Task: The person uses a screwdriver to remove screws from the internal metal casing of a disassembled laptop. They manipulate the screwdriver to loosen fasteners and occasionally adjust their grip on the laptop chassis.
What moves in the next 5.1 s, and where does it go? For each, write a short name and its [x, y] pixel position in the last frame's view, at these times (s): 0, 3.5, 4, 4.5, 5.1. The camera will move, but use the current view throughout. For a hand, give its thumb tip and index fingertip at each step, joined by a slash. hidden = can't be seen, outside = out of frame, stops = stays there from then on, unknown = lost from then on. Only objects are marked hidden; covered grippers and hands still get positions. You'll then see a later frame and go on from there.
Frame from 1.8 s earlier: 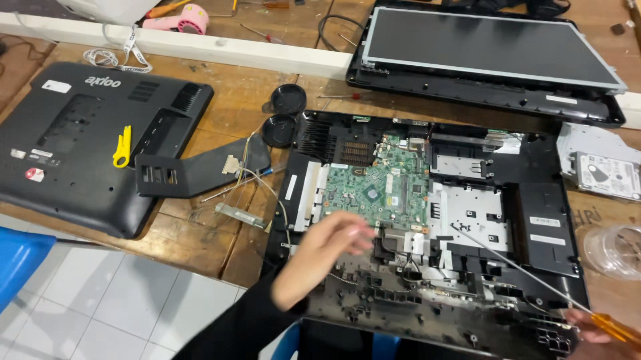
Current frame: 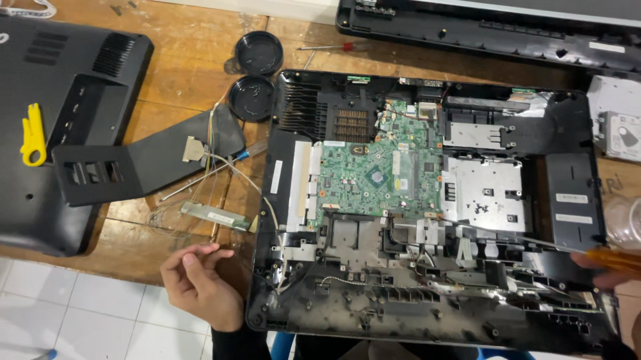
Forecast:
long screwdriver with orange handle: [591, 255] hidden hidden [640, 234] [587, 207]
left hand: [185, 254]/[194, 250] [498, 234]/[515, 235] [514, 285]/[535, 274] [467, 231]/[476, 209] [419, 225]/[437, 210]

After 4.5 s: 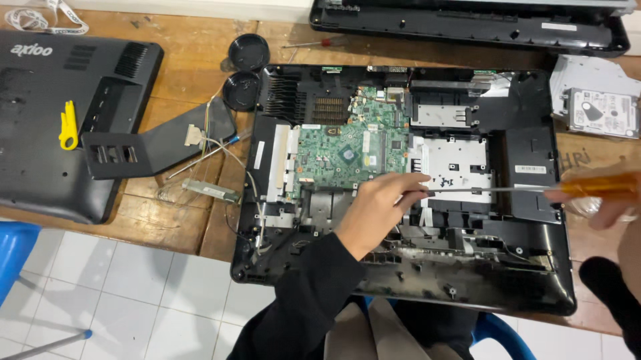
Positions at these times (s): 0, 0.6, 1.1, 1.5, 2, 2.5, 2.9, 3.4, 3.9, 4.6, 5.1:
long screwdriver with orange handle: [561, 188] [511, 166] [505, 162] [507, 162] [491, 167] [465, 168] [465, 181] [470, 182] [459, 187] [442, 178] [442, 186]
left hand: [421, 197]/[429, 177] [389, 199]/[406, 184] [389, 202]/[406, 190] [389, 201]/[406, 193] [418, 192]/[424, 185] [408, 194]/[423, 183] [405, 196]/[425, 183] [415, 188]/[425, 190] [420, 193]/[426, 184] [421, 185]/[429, 187] [402, 195]/[408, 172]
right hand: [575, 253]/[585, 230] [526, 142]/[531, 152] [525, 135]/[526, 150] [526, 139]/[525, 156] [477, 158]/[489, 160] [486, 183]/[476, 131] [483, 200]/[472, 158] [467, 195]/[506, 151] [486, 199]/[462, 136] [474, 179]/[442, 126] [445, 196]/[448, 162]

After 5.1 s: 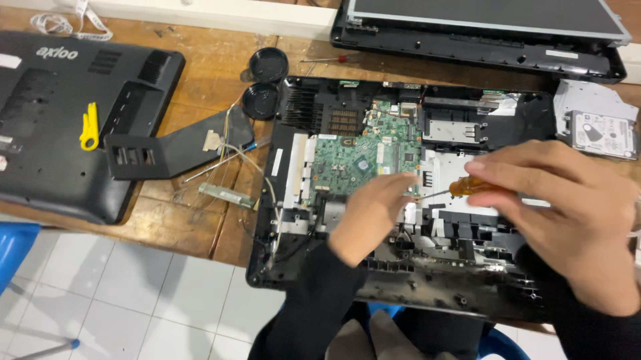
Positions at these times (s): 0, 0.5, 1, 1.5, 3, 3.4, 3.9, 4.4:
long screwdriver with orange handle: [466, 187] [479, 175] [464, 187] [468, 191] [465, 179] [463, 188] [462, 186] [453, 194]
left hand: [415, 200]/[421, 179] [272, 220]/[266, 206] [276, 227]/[261, 208] [274, 228]/[268, 216] [279, 227]/[275, 217] stops
right hand: [468, 197]/[472, 165] [514, 182]/[481, 147] [491, 216]/[474, 173] [471, 212]/[460, 178] [485, 196]/[475, 160] [501, 206]/[473, 159] [491, 200]/[471, 168] [464, 205]/[456, 189]

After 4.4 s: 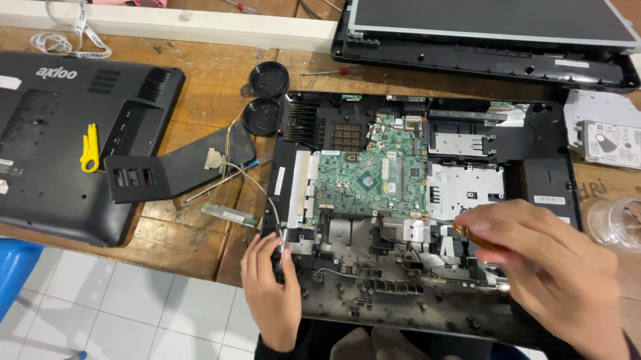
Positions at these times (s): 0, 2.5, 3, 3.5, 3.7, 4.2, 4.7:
long screwdriver with orange handle: [469, 232] [572, 271] [577, 282] [563, 263] [556, 255] [559, 250] [558, 247]
right hand: [481, 243]/[472, 228] [621, 305]/[620, 282] [622, 301]/[613, 290] [613, 284]/[607, 269] [624, 273]/[604, 256] [631, 271]/[601, 252] [626, 263]/[599, 250]

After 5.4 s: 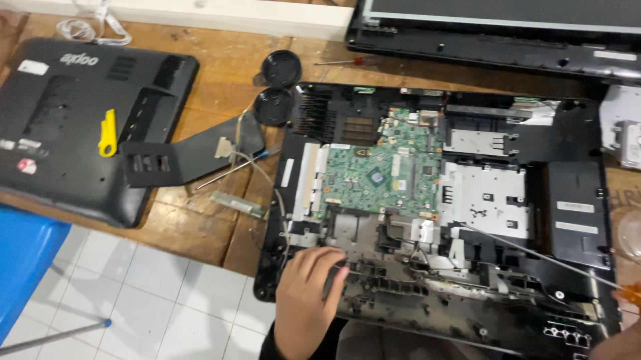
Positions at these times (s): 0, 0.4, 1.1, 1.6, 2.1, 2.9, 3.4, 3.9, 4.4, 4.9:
long screwdriver with orange handle: [586, 275] [552, 256] [527, 241] [526, 241] [524, 238] hidden hidden [517, 223] [528, 224] [534, 227]
left hand: [346, 272]/[344, 261] [359, 219]/[374, 209] [382, 211]/[395, 208] [377, 205]/[394, 200] [381, 206]/[397, 207] [287, 219]/[292, 189] [261, 209]/[268, 187] [258, 211]/[269, 198] [262, 211]/[274, 199] [263, 212]/[273, 199]
right hand: outside/[627, 264] [609, 274]/[603, 261] [587, 259]/[575, 242] [594, 262]/[574, 242] [593, 260]/[572, 239] unknown

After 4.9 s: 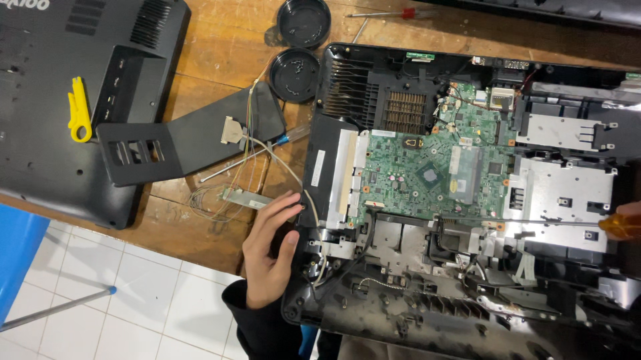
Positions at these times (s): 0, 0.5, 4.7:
long screwdriver with orange handle: [591, 226] [589, 226] [565, 240]

